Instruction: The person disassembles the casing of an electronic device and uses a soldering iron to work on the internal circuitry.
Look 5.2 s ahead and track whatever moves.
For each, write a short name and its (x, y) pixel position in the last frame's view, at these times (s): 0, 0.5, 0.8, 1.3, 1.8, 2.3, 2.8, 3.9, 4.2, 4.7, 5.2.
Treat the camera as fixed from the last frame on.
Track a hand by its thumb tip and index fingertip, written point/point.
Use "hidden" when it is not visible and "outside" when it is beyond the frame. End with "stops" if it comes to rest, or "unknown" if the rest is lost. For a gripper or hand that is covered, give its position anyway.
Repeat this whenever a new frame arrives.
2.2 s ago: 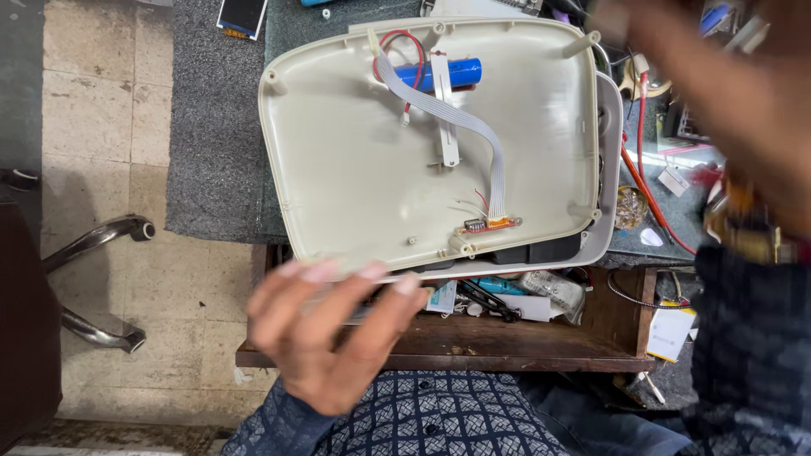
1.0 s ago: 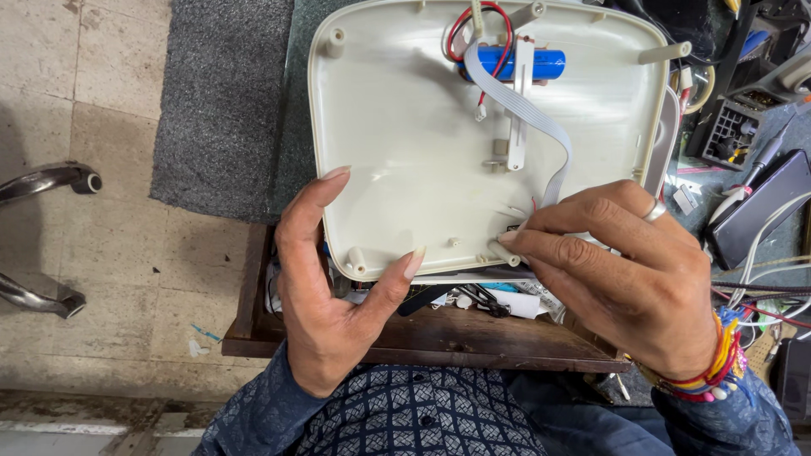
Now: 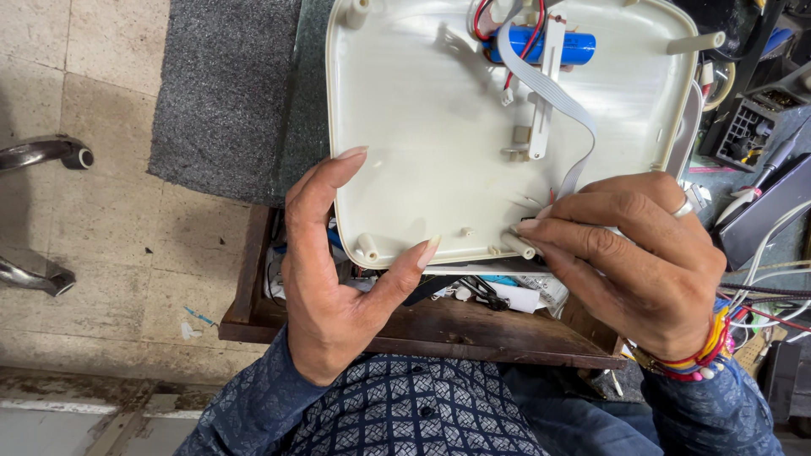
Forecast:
cream plastic casing cover: (507, 124) (508, 125) (505, 125) (502, 124) (509, 117) (528, 115) (548, 115) (516, 128) stops
gray precision screwdriver with red cap: (781, 155) (781, 155) (781, 155) (781, 155) (781, 155) (781, 155) (781, 155) (790, 280) (795, 348) (637, 282) (627, 273)
left hand: (425, 247)/(345, 168) (424, 246)/(346, 167) (423, 245)/(343, 168) (429, 247)/(350, 179) (527, 285)/(561, 188) (551, 272)/(591, 168) (561, 266)/(598, 176) (528, 267)/(564, 179) (523, 263)/(551, 176) stops
right hand: (542, 243)/(535, 218) (545, 246)/(529, 217) (547, 251)/(525, 219) (548, 251)/(528, 217) (553, 246)/(542, 213) (657, 293)/(691, 279) outside unknown

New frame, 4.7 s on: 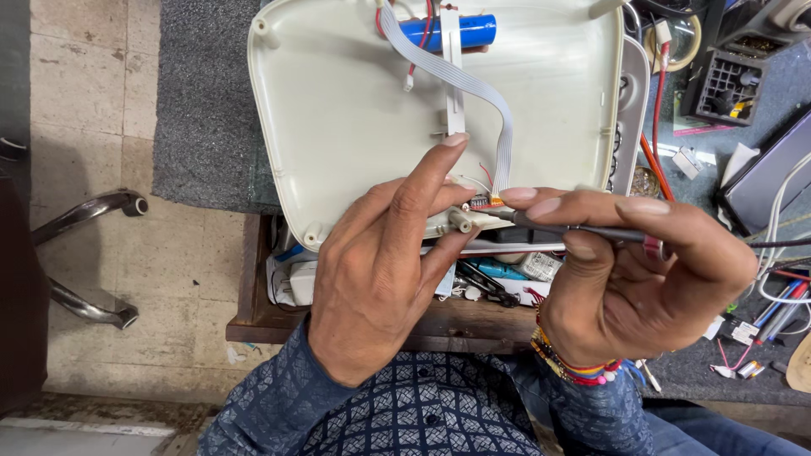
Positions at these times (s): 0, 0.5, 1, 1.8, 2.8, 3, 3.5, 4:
gray precision screwdriver with red cap: (577, 228) (569, 222) (536, 230) (553, 225) (589, 243) (582, 241) (569, 245) (547, 244)
left hand: (468, 232)/(451, 136) (467, 230)/(450, 133) (463, 233)/(450, 134) (467, 236)/(451, 142) (456, 230)/(469, 181) (455, 229)/(469, 182) (457, 228)/(468, 178) (458, 218)/(468, 155)
right hand: (588, 215)/(651, 215) (581, 207)/(629, 209) (529, 216)/(578, 194) (544, 215)/(608, 180) (571, 247)/(691, 206) (564, 233)/(679, 196) (551, 253)/(639, 195) (578, 248)/(558, 174)

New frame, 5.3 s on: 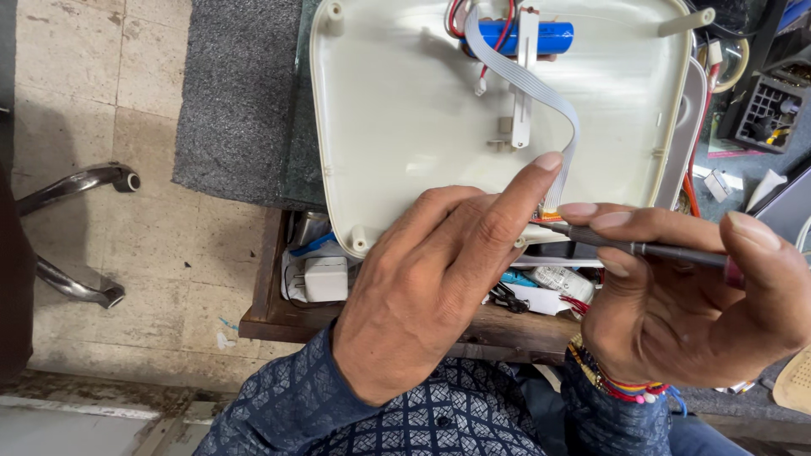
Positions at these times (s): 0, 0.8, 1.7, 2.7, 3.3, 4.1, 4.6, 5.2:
cream plastic casing cover: (497, 111) (495, 111) (513, 112) (517, 113) (529, 112) (527, 105) (540, 108) (553, 115)
gray precision screwdriver with red cap: (634, 248) (614, 255) (589, 255) (595, 250) (583, 224) hidden hidden hidden
left hand: (515, 249)/(540, 156) (513, 255)/(533, 154) (522, 259)/(555, 153) (529, 257)/(558, 148) (527, 253)/(561, 146) (508, 252)/(553, 138) (509, 241)/(569, 140) (511, 242)/(544, 127)
right hand: (621, 235)/(729, 235) (606, 253)/(704, 232) (571, 241)/(642, 236) (608, 250)/(609, 255) (588, 265)/(590, 244) (581, 301)/(573, 247) (590, 273)/(566, 263) (602, 265)/(574, 262)

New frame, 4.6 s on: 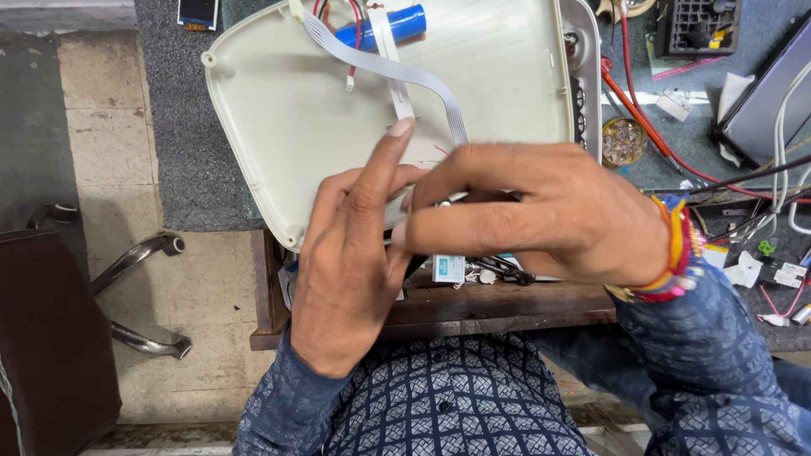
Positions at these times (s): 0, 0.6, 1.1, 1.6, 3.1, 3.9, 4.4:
cream plastic casing cover: (387, 99) (399, 102) (401, 101) (401, 102) (412, 104) (421, 98) (403, 98)
gray precision screwdriver with red cap: hidden hidden (441, 203) (435, 209) (421, 196) (659, 120) (575, 159)
left hand: (423, 223)/(397, 121) (426, 223)/(363, 117) (428, 226)/(351, 114) (434, 228)/(347, 104) (432, 217)/(343, 117) (437, 221)/(373, 121) (427, 222)/(457, 174)
right hand: (472, 234)/(416, 229) (482, 224)/(419, 226) (479, 226)/(417, 234) (464, 234)/(414, 249) (460, 218)/(398, 239) (622, 135)/(748, 66) (563, 163)/(622, 116)

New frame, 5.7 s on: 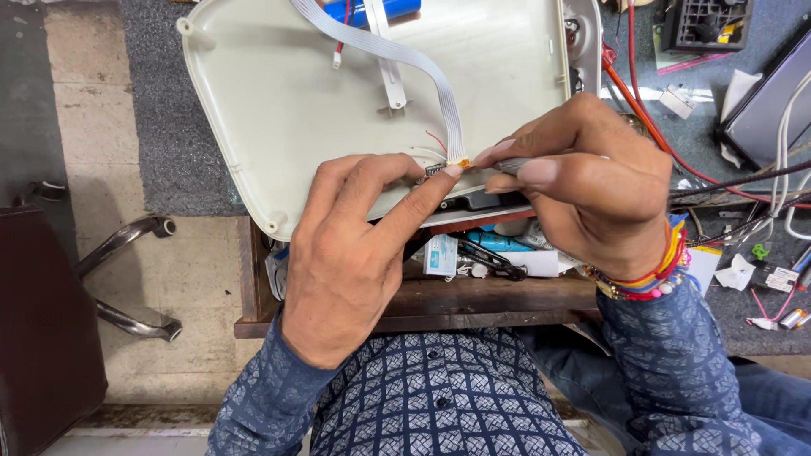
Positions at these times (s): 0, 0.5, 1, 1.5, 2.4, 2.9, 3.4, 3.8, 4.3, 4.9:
cream plastic casing cover: (378, 84) (374, 84) (397, 83) (397, 83) (397, 83) (397, 83) (397, 80) (411, 84) (395, 43) (444, 169)
gray precision screwdriver with red cap: (513, 166) (695, 20) (666, 56) stops
white ribbon cable: (395, 52) (395, 52) (395, 52) (408, 61) (541, 41) (433, 174) stops
left hand: (390, 227)/(450, 167) (423, 220)/(428, 149) (281, 180)/(259, 148) (254, 129)/(183, 71) (269, 143)/(240, 100) (410, 164)/(419, 121) (415, 171)/(439, 119) (272, 88)/(178, 6) (298, 131)/(177, 59) (457, 358)/(453, 293)
right hand: (510, 155)/(518, 166) (664, 78)/outside (690, 80)/(700, 44) (456, 122)/(462, 1) (574, 41)/(600, 10) (552, 113)/(520, 75) (529, 147)/(534, 99) (568, 130)/(614, 77) (624, 22)/outside outside

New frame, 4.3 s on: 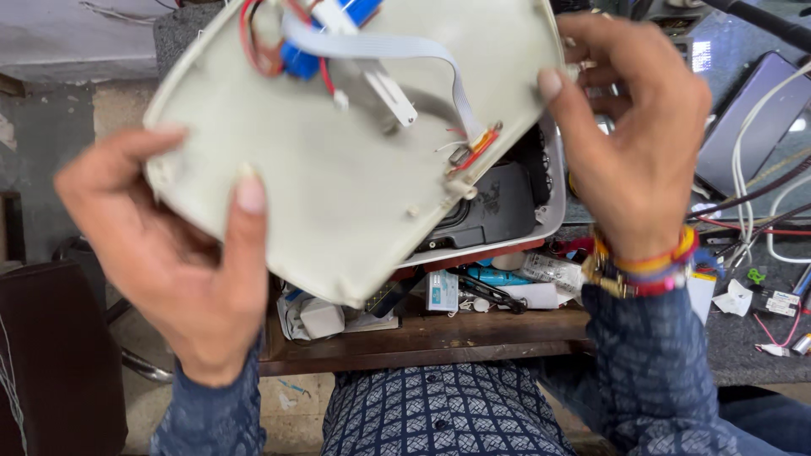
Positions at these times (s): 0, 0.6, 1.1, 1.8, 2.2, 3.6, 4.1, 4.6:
cream plastic casing cover: (361, 114) (416, 213) (422, 197) (438, 193) (442, 197) (434, 210) (411, 212) (419, 190)
left hand: (279, 194)/(178, 147) (440, 388)/(432, 325) (446, 361)/(443, 296) (390, 228)/(384, 215) (443, 176)/(444, 141) (457, 191)/(459, 161) (446, 230)/(459, 189) (365, 190)/(362, 160)
right hand: (556, 84)/(565, 38) (370, 70)/(360, 45) (487, 60)/(480, 58) (559, 175)/(564, 149) (509, 173)/(525, 157) (550, 184)/(557, 174) (534, 210)/(557, 201) (540, 176)/(545, 167)

